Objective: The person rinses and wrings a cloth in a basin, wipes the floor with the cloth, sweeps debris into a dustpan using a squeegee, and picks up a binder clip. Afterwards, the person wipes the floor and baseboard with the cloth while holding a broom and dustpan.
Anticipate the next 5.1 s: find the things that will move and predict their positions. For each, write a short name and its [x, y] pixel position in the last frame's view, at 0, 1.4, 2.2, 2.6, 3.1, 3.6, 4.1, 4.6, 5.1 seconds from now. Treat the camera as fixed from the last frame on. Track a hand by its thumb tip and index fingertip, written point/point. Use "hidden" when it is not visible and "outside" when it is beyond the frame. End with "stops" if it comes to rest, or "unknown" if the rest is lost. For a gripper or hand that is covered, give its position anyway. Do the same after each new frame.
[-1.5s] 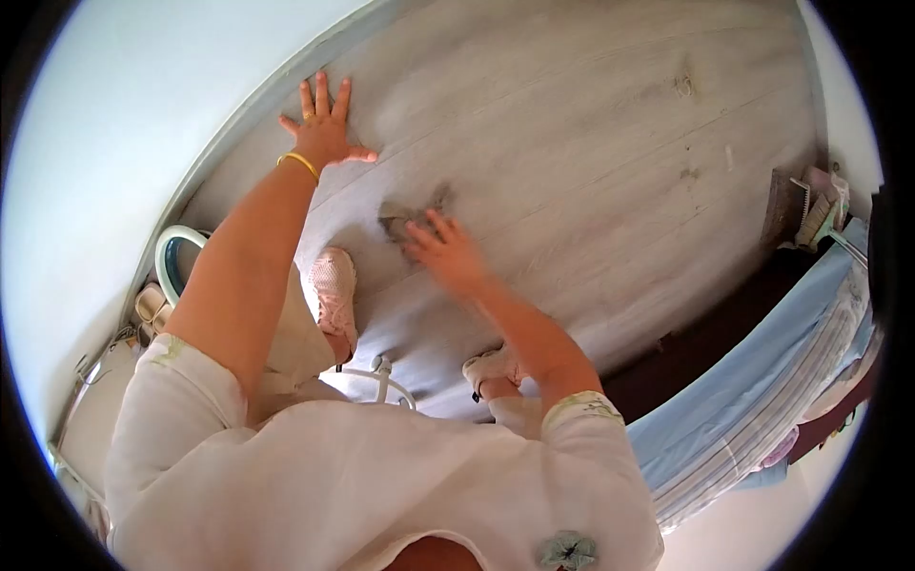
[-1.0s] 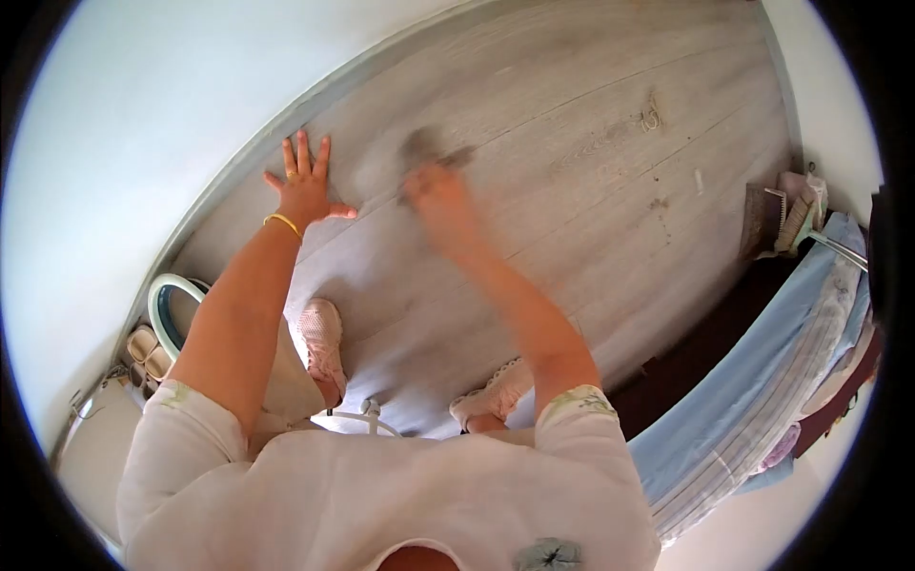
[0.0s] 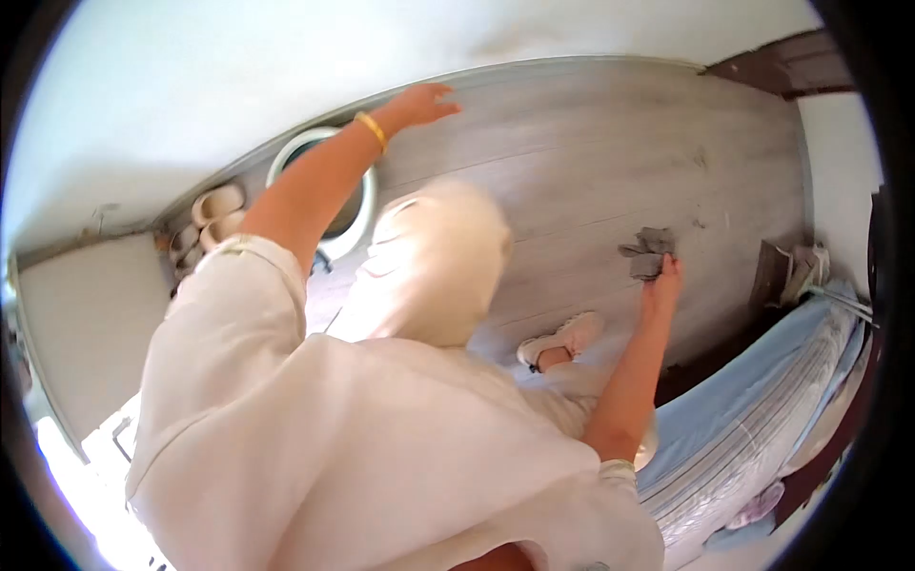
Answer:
gray cleaning cloth: [649, 253] [681, 363] [617, 227] [593, 145] stops
round white and blue basin: [322, 193] [413, 164] [565, 138] stops
left hand: [457, 107]/[447, 92] [370, 192]/[370, 185] [525, 144]/[522, 137] [496, 138]/[479, 122] [363, 231]/[355, 240] [409, 223]/[392, 218] [493, 192]/[474, 179] [483, 208]/[462, 188] [523, 187]/[500, 170]
right hand: [669, 253]/[666, 244] [698, 369]/[702, 355] [636, 217]/[635, 210] [630, 168]/[630, 163] [449, 347]/[452, 343] [433, 340]/[430, 333] [523, 335]/[511, 333] [554, 337]/[547, 334] [563, 338]/[557, 336]

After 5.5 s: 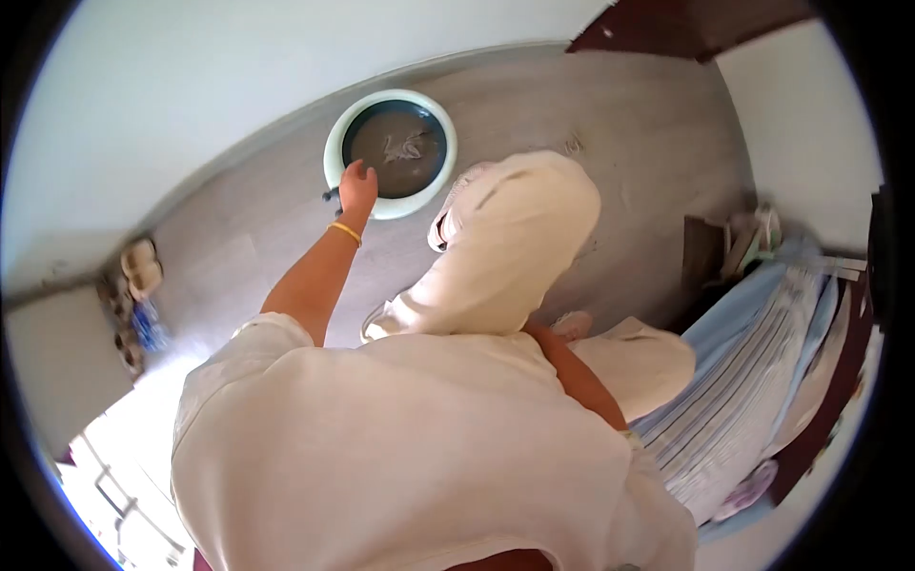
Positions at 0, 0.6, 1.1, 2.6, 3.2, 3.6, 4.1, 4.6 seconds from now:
gray cleaning cloth: [403, 147] [400, 138] [391, 123] [400, 112] [409, 130] [408, 73] [397, 146] [390, 96]
left hand: [369, 169]/[358, 161] [394, 158]/[401, 142] [374, 125]/[387, 114] [389, 125]/[378, 125] [396, 124]/[388, 128] [378, 76]/[373, 86] [405, 148]/[398, 137] [372, 79]/[378, 74]
right hand: [476, 317]/[478, 319] [519, 235]/[520, 236] [403, 110]/[412, 117] [413, 115]/[414, 114] [432, 149]/[430, 145] [439, 154]/[437, 151] [442, 157]/[440, 153] [398, 138]/[401, 97]

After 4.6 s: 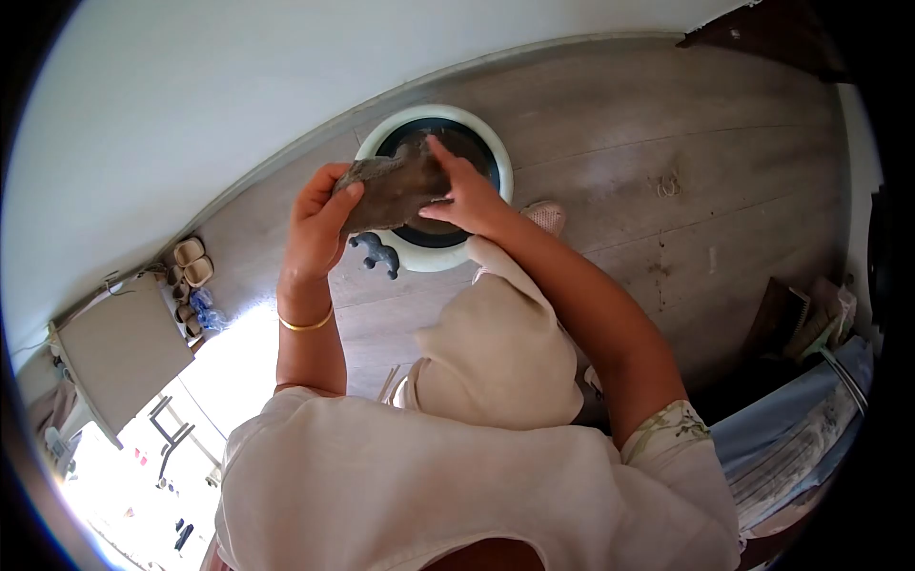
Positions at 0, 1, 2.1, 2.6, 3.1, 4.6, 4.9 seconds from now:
gray cleaning cloth: [393, 187] [425, 179] [421, 168] [439, 202] hidden [449, 183] [429, 190]
left hand: [353, 183]/[363, 170] [409, 175]/[425, 166] [454, 181]/[446, 167] [450, 199]/[461, 197] [478, 202]/[467, 192] [447, 217]/[470, 190] [430, 208]/[447, 189]
right hand: [427, 205]/[430, 144] [442, 169]/[444, 165] [414, 138]/[413, 138] [403, 158]/[400, 158] [425, 146]/[422, 147] [522, 136]/[521, 135] [620, 120]/[622, 118]

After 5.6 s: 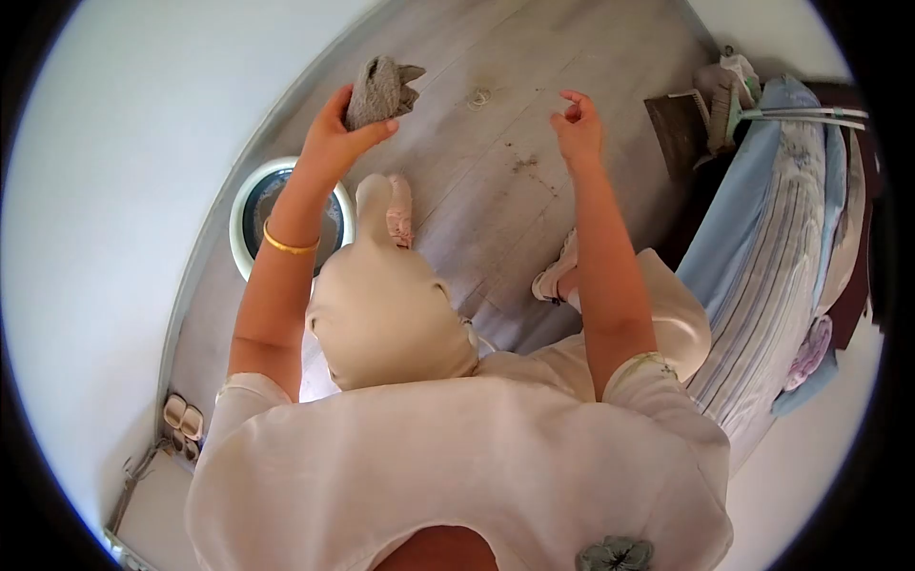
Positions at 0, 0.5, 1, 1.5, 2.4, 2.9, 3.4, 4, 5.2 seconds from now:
gray cleaning cloth: [380, 93] [579, 161] [664, 231] [591, 217] [637, 182] [644, 221] [594, 195] [580, 118] [491, 227]
left hand: [392, 123]/[367, 90] [586, 180]/[553, 106] [698, 219]/[688, 186] [616, 130]/[593, 120] [387, 110]/[389, 112] [396, 104]/[397, 109] [395, 102]/[397, 110] [401, 114]/[403, 123] [369, 134]/[377, 138]
right hand: [550, 115]/[563, 90] [637, 196]/[653, 156] [669, 268]/[678, 237] [600, 217]/[598, 212] [624, 173]/[638, 175] [640, 217]/[646, 221] [588, 197]/[587, 199] [585, 126]/[583, 117] [486, 250]/[479, 241]

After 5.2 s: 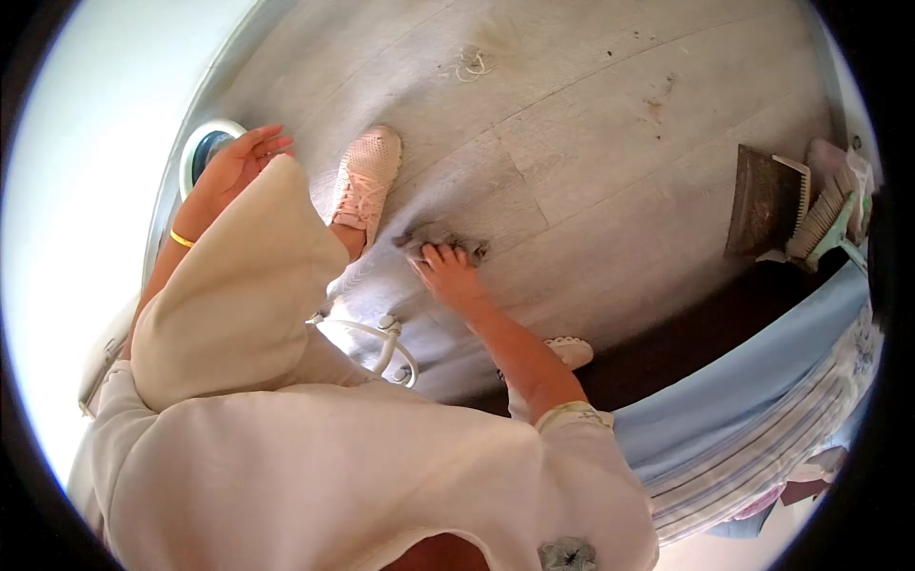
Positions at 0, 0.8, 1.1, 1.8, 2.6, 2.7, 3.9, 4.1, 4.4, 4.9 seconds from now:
gray cleaning cloth: [443, 244] [433, 248] [419, 167] [395, 104] outside outside outside outside outside outside
left hand: [264, 130]/[283, 129] [270, 139]/[290, 136] [267, 149]/[282, 137] [254, 144]/[269, 142] [241, 138]/[258, 137] [237, 132]/[254, 131] [236, 120]/[253, 119] [235, 121]/[251, 118] [235, 118]/[251, 116] [242, 102]/[261, 102]
right hand: [424, 273]/[420, 258] [422, 276]/[422, 257] [413, 192]/[400, 173] [382, 145]/[371, 130] outside outside outside outside outside outside

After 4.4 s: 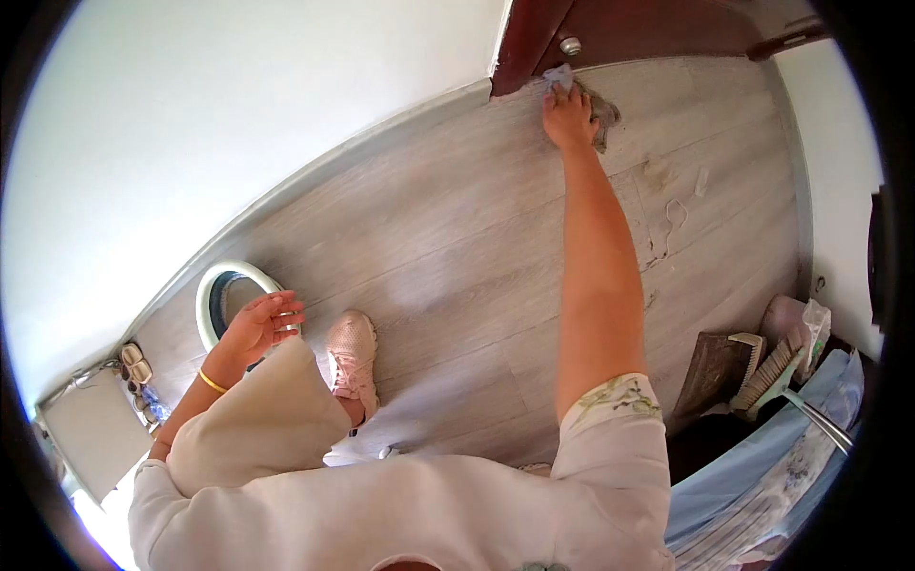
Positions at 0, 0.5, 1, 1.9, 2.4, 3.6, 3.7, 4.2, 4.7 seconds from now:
gray cleaning cloth: [583, 106] [499, 156] [459, 304] [617, 248] [561, 321] [579, 402] [623, 360] [597, 438] [622, 429]
left hand: [279, 299]/[292, 295] [290, 290]/[305, 289] [313, 292]/[330, 290] [333, 315]/[348, 311] [332, 334]/[343, 327] [318, 325]/[325, 312] [330, 338]/[334, 319] [337, 334]/[343, 324] [334, 343]/[337, 318]
right hand: [545, 102]/[554, 86] [468, 184]/[472, 161] [444, 335]/[445, 316] [602, 264]/[609, 249] [559, 342]/[559, 322] [563, 401]/[581, 392] [609, 359]/[626, 349] [596, 429]/[605, 437] [637, 432]/[639, 430]

